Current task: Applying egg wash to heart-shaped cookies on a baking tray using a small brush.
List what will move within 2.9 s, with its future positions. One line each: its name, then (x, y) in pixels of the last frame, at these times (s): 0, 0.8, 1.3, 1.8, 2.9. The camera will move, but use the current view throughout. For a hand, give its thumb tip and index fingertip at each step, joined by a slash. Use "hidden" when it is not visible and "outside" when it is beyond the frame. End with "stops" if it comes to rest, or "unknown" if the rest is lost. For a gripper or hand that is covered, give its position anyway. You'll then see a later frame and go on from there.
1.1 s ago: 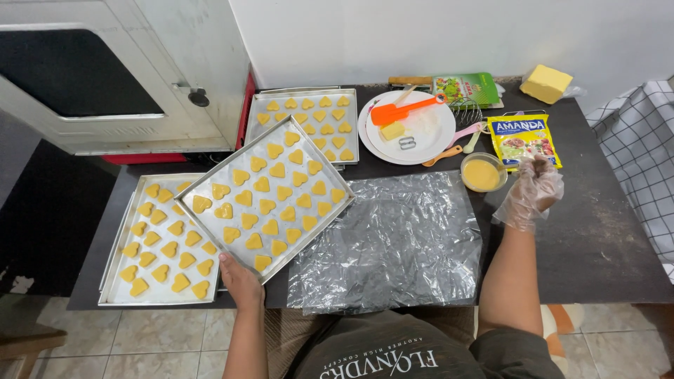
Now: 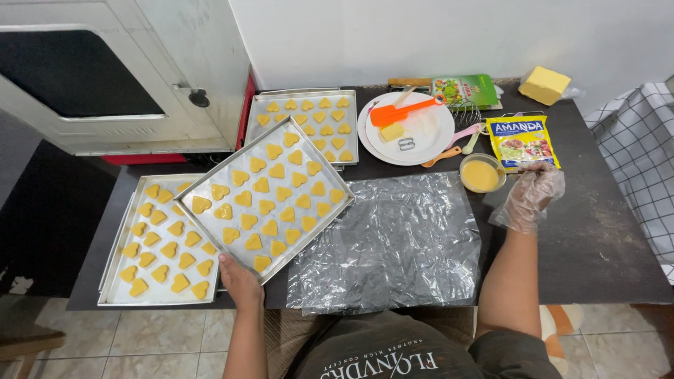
small brush: (520, 169) (507, 168) (498, 171) (515, 160) (516, 167)
right hand: (539, 170)/(531, 168) (518, 160)/(527, 152) (504, 160)/(506, 158) (523, 162)/(520, 160) (530, 165)/(530, 161)

